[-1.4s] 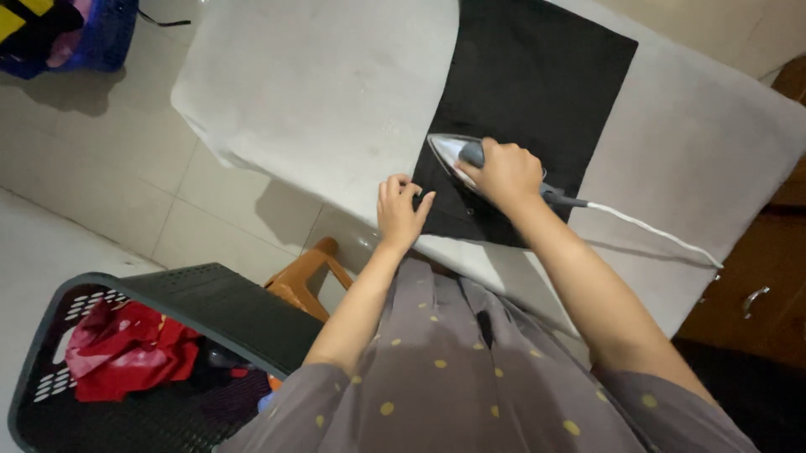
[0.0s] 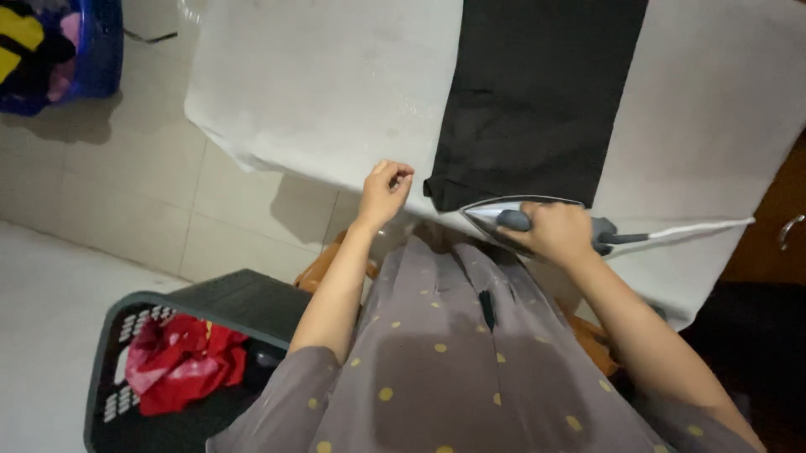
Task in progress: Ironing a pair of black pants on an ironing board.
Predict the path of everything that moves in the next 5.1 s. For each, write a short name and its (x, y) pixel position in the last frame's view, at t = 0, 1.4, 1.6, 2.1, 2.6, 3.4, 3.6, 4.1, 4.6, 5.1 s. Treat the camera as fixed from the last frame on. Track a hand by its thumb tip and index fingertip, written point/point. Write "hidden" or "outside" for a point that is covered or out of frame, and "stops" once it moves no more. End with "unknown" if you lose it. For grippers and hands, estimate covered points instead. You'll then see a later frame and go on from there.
grey and silver clothes iron: (535, 226) (515, 193) (509, 180) (608, 186) (615, 175) (588, 154) (617, 179) (526, 76) (525, 35) (509, 9)
left hand: (409, 176)/(410, 171) (426, 175)/(415, 176) (425, 182)/(412, 182) (459, 159)/(441, 154) (469, 152)/(455, 151) (471, 116)/(458, 123) (470, 116)/(459, 123) (464, 110)/(451, 103) (463, 105)/(458, 100) (462, 106)/(463, 88)
right hand: (496, 230)/(528, 221) (480, 186)/(508, 177) (471, 176)/(503, 174) (607, 162)/(629, 172) (583, 172)/(611, 159) (554, 155)/(586, 149) (579, 179)/(606, 169) (487, 76)/(523, 62) (498, 33)/(540, 16) outside

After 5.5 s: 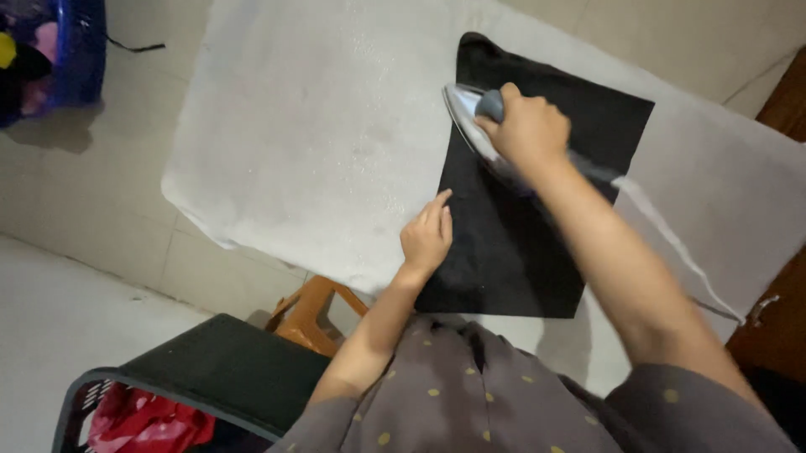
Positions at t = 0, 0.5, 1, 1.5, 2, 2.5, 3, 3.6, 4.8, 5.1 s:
grey and silver clothes iron: (501, 136) (592, 107) (621, 130) (635, 156) (648, 151) (586, 201) (599, 233) (669, 272) (601, 269) (429, 266)
left hand: (447, 209)/(449, 192) (470, 141)/(475, 123) (469, 150)/(479, 135) (454, 150)/(452, 134) (450, 150)/(451, 138) (447, 180)/(450, 167) (444, 186)/(438, 168) (449, 212)/(421, 185) (400, 258)/(376, 220) (386, 241)/(363, 210)
right hand: (477, 119)/(513, 101) (554, 95)/(595, 76) (585, 111)/(623, 97) (589, 159)/(621, 134) (615, 130)/(669, 129) (538, 199)/(579, 190) (554, 225)/(584, 209) (635, 252)/(685, 249) (607, 227)/(635, 237) (410, 243)/(440, 237)

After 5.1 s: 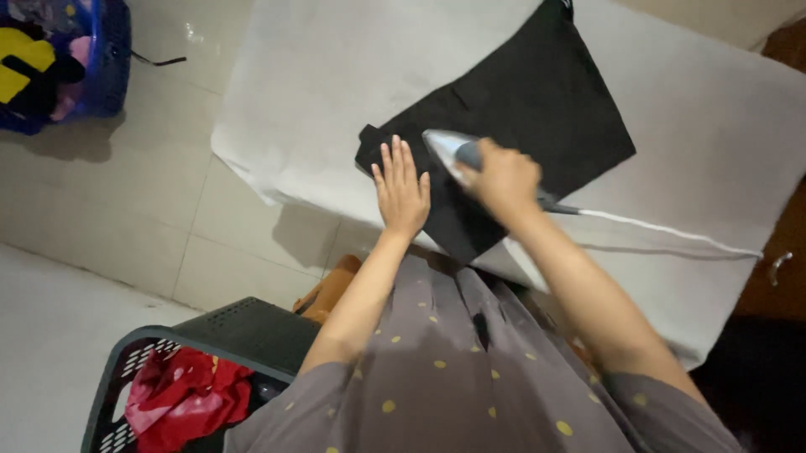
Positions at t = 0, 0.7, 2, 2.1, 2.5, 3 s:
grey and silver clothes iron: (481, 170) (496, 178) (724, 167) stops
folded black pants: (510, 136) (510, 136) (510, 136) (510, 136) (499, 140) (500, 217)
left hand: (426, 173)/(402, 142) (421, 169)/(397, 138) (453, 201)/(420, 170) (453, 206)/(407, 183) (466, 200)/(453, 199) (448, 230)/(443, 212)
right hand: (454, 165)/(484, 156) (475, 167)/(511, 164) (614, 119)/(651, 95) (586, 117)/(639, 82) (573, 128)/(582, 113) (571, 261)/(573, 243)

